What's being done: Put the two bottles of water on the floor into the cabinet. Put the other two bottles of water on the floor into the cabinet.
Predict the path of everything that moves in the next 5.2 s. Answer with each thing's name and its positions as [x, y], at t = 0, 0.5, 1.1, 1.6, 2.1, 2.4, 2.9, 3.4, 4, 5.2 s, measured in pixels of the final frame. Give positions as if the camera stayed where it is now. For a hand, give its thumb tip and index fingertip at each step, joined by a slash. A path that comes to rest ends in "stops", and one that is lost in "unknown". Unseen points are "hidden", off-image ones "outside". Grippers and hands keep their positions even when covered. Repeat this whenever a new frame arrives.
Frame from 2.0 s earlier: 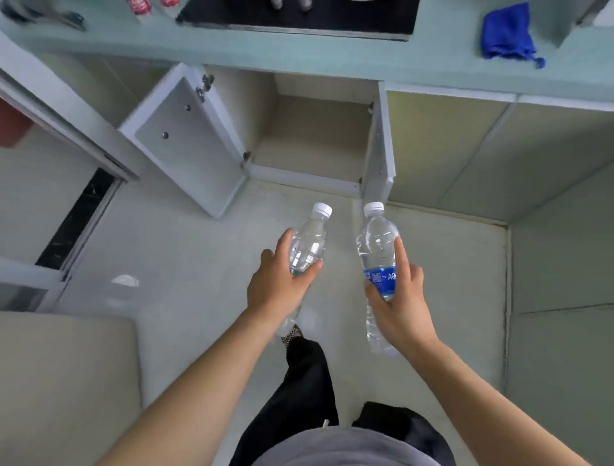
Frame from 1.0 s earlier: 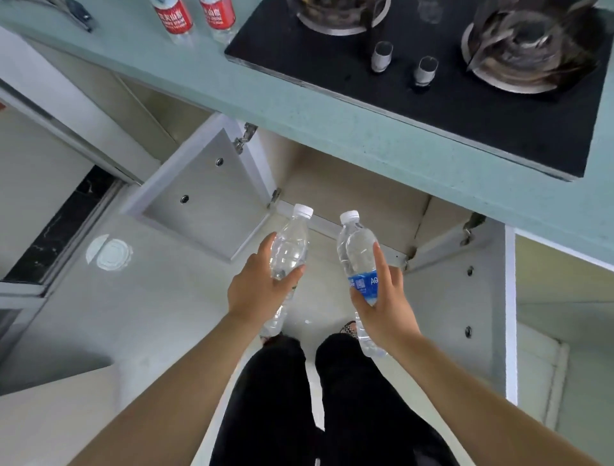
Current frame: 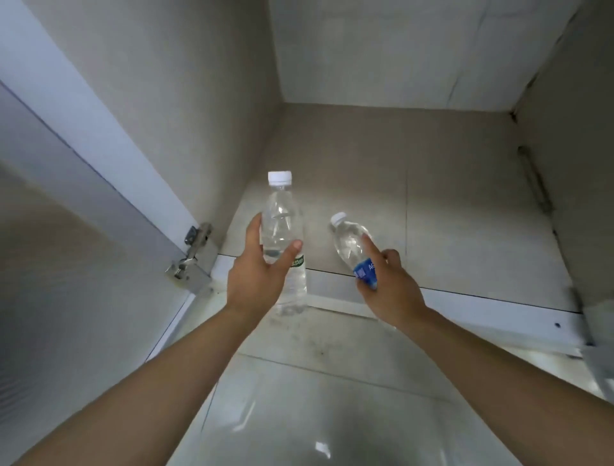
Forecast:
blue-label water bottle: [362, 264] [360, 256] [359, 254] [358, 259] [336, 178] [342, 180] [343, 184] [343, 184] [343, 184] hidden
clear water bottle with small green label: [284, 242] [296, 173] [296, 179] [297, 178] [297, 178] [297, 178] [297, 178] [297, 178] [297, 178] hidden
left hand: [299, 240]/[267, 211] [312, 184]/[285, 154] [309, 200]/[276, 169] [301, 248]/[292, 231] [301, 247]/[293, 234] [300, 247]/[294, 234] [302, 258]/[292, 239] [264, 307]/[252, 201] unknown
right hand: [358, 275]/[364, 230] [351, 266]/[365, 227] [351, 265]/[367, 225] [347, 262]/[364, 244] [321, 194]/[342, 160] [326, 197]/[357, 162] [344, 244]/[370, 212] [590, 420]/[565, 224] unknown

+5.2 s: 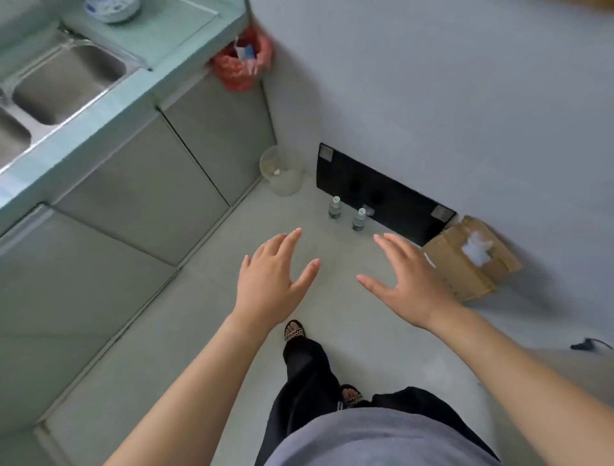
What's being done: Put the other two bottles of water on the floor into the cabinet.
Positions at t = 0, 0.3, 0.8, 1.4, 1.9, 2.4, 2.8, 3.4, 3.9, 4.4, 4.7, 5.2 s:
green-label water bottle: [360, 220] [360, 220] [360, 220] [359, 218] [358, 224] [360, 230] [367, 236] [368, 208] [363, 160] [207, 138] [117, 161] [17, 279]
green-label water bottle: [335, 208] [335, 208] [335, 208] [335, 208] [335, 208] [335, 208] [349, 201] [340, 198] [304, 150] [132, 174] [61, 220] [42, 359]
left hand: [317, 259]/[299, 226] [337, 176]/[326, 155] [349, 200]/[343, 192] [343, 240]/[343, 231] [342, 240]/[343, 232] [335, 214]/[330, 205] [351, 208]/[345, 198] [345, 201]/[333, 189] [314, 150]/[286, 137] [147, 165]/[109, 162] [71, 209]/[26, 229] [27, 350]/[1, 424]
right hand: [359, 274]/[374, 231] [367, 197]/[386, 172] [367, 205]/[377, 192] [353, 224]/[368, 213] [353, 228]/[367, 215] [358, 229]/[370, 220] [366, 235]/[377, 226] [364, 205]/[376, 192] [353, 156]/[364, 130] [193, 132]/[197, 99] [97, 162]/[84, 135] outside

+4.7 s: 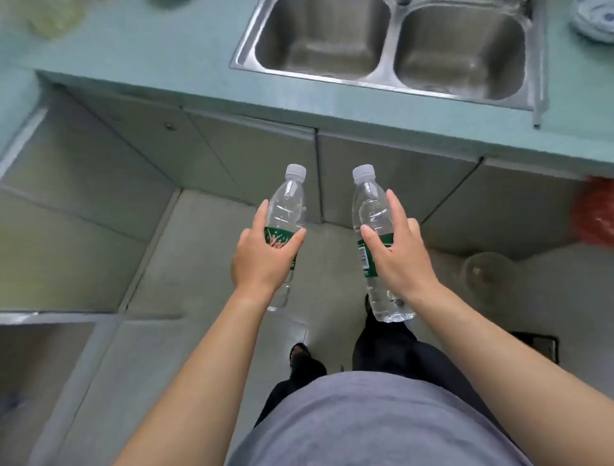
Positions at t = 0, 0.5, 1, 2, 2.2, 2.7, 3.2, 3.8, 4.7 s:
green-label water bottle: [378, 245] [205, 262] outside outside outside outside [54, 390] [54, 389] [5, 395]
green-label water bottle: [284, 233] [147, 342] outside outside outside outside [9, 439] outside outside
left hand: [301, 227]/[265, 198] [151, 318]/[92, 343] outside outside outside outside [13, 433]/outside [7, 428]/outside outside
right hand: [365, 224]/[391, 185] [175, 262]/[155, 217] outside outside outside outside [47, 396]/[33, 387] [53, 393]/[39, 384] [11, 400]/outside

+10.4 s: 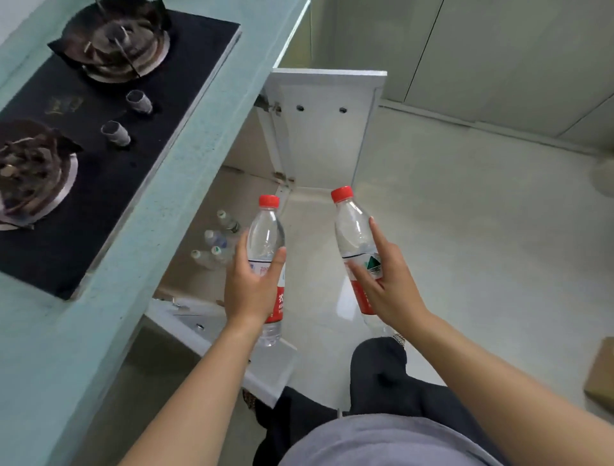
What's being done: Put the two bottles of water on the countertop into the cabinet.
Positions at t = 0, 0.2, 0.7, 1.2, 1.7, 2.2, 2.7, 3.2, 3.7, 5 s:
red-capped water bottle: [361, 258] [424, 220] [376, 143] [314, 136] [276, 184] [273, 191] [254, 186] [257, 186] [258, 186] [262, 180]
red-capped water bottle: [267, 269] [336, 240] [315, 182] [279, 173] [252, 203] [242, 198] [241, 203] [244, 202] [246, 201] [253, 194]
left hand: [283, 246]/[253, 228] [352, 215]/[317, 209] [324, 152]/[289, 163] [281, 156]/[264, 166] [256, 196]/[244, 200] [248, 197]/[234, 195] [249, 203]/[232, 202] [250, 202]/[235, 200] [241, 193]/[234, 192] [247, 186]/[240, 180]
right hand: [353, 257]/[373, 214] [416, 220]/[430, 176] [368, 145]/[367, 107] [310, 141]/[299, 117] [276, 187]/[266, 172] [272, 195]/[266, 180] [257, 193]/[250, 176] [259, 193]/[253, 177] [253, 181]/[246, 175] [257, 174]/[249, 168]

